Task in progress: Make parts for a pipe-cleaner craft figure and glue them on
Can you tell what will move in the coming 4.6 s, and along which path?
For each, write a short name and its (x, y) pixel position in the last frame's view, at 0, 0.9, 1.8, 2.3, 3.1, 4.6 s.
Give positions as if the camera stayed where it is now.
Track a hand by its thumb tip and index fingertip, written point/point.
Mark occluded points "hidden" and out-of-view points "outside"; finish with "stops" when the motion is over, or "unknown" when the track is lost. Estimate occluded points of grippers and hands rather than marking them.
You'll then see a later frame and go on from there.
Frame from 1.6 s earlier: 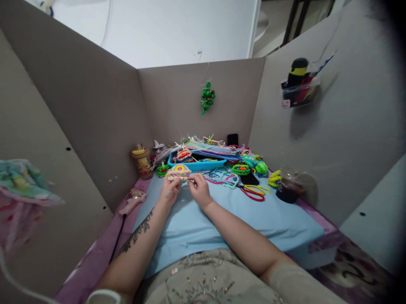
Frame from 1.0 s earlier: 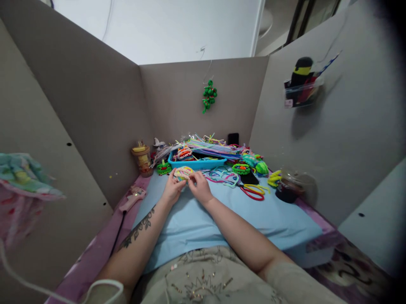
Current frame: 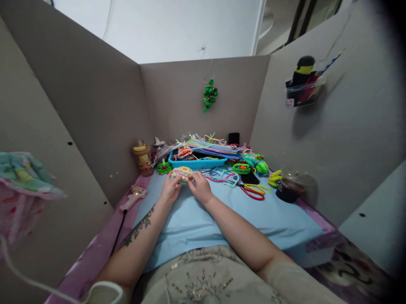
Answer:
left hand: (182, 175)/(176, 170) (186, 177)/(178, 169) (186, 178)/(181, 170) (186, 178)/(181, 170) (172, 172)/(170, 169) (178, 173)/(177, 171)

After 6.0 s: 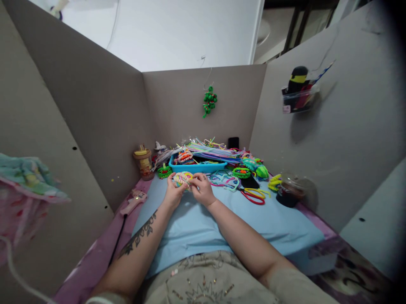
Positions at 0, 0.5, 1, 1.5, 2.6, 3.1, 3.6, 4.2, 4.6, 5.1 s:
left hand: (188, 184)/(176, 174) (188, 185)/(178, 174) (188, 184)/(177, 175) (188, 185)/(177, 175) (186, 184)/(176, 176) (185, 184)/(176, 177) (185, 184)/(178, 177) (185, 183)/(178, 176) (183, 182)/(176, 174) (179, 179)/(184, 184)
right hand: (193, 185)/(187, 183) (195, 183)/(189, 186) (194, 185)/(187, 187) (194, 185)/(187, 187) (191, 183)/(187, 181) (189, 186)/(184, 183) (188, 186)/(183, 185) (188, 184)/(183, 183) (187, 187)/(190, 173) (195, 190)/(190, 179)

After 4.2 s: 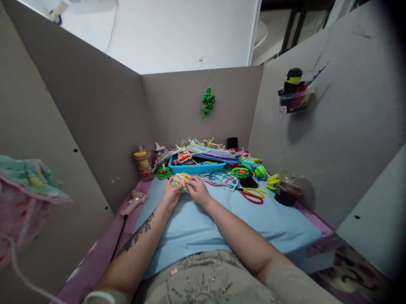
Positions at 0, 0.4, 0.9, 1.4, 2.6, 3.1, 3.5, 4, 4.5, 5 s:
round multicolored pipe-cleaner figure: (181, 181) (183, 179) (186, 185) (181, 187) stops
left hand: (184, 184)/(177, 177) (182, 182)/(176, 174) (178, 179)/(184, 184) (172, 188)/(174, 182) (173, 195)/(175, 193) (178, 197)/(178, 195) (181, 195)/(180, 196) (179, 196)/(175, 179) (178, 194)/(176, 179) (180, 194)/(178, 181)
right hand: (187, 185)/(182, 183) (186, 187)/(189, 174) (194, 190)/(189, 180) (192, 195)/(185, 181) (192, 193)/(191, 192) (192, 193)/(191, 193) (191, 191)/(190, 192) (200, 189)/(194, 184) (190, 194)/(183, 182) (190, 194)/(183, 184)

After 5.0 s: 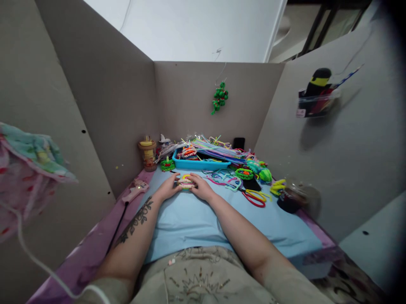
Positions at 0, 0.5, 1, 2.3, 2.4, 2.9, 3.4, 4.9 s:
bundle of pastel pipe cleaners: (214, 150) (214, 150) (214, 150) (214, 150) (214, 150) (214, 150) (214, 150) (216, 140)
left hand: (181, 187)/(181, 174) (182, 193)/(181, 175) (185, 191)/(183, 174) (168, 182)/(170, 179) (169, 182)/(172, 178) (172, 180)/(174, 177) (176, 181)/(179, 178) (175, 182)/(177, 178)
right hand: (192, 189)/(186, 177) (193, 191)/(191, 174) (189, 188)/(186, 178) (201, 183)/(194, 171) (193, 187)/(184, 177) (236, 177)/(233, 178) (204, 158)/(202, 157) (219, 145)/(215, 141)

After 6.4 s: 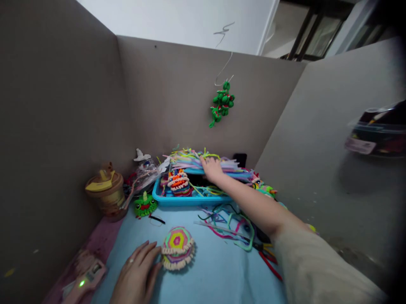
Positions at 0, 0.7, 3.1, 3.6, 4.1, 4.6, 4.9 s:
pink pipe cleaner: hidden hidden hidden hidden (173, 264) (164, 251) (192, 177)
left hand: (159, 265)/(162, 249) (149, 261)/(156, 243) unknown
right hand: (204, 174)/(201, 157) (191, 156)/(187, 157) (185, 161)/(180, 159) (169, 154)/(162, 153) outside (242, 171)/(241, 167) (239, 173)/(238, 171)

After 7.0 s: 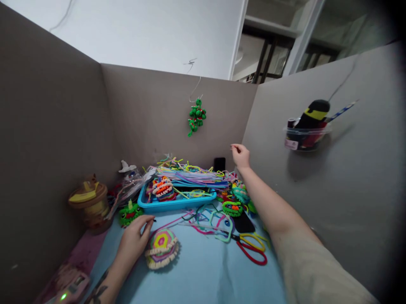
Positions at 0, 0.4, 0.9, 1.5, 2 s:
round multicolored pipe-cleaner figure: (162, 248) (162, 248) (162, 248) (168, 241) (168, 238)
red pipe cleaner: (229, 158) (169, 199) (126, 242) (118, 251) (120, 247)
left hand: (152, 221)/(154, 219) (171, 247)/(175, 224) (149, 267)/(155, 254) (142, 252)/(149, 244) (141, 246)/(147, 245)
right hand: (234, 148)/(230, 147) (183, 255)/(173, 259) (176, 256)/(172, 242) (177, 254)/(175, 224) (169, 251)/(169, 227)

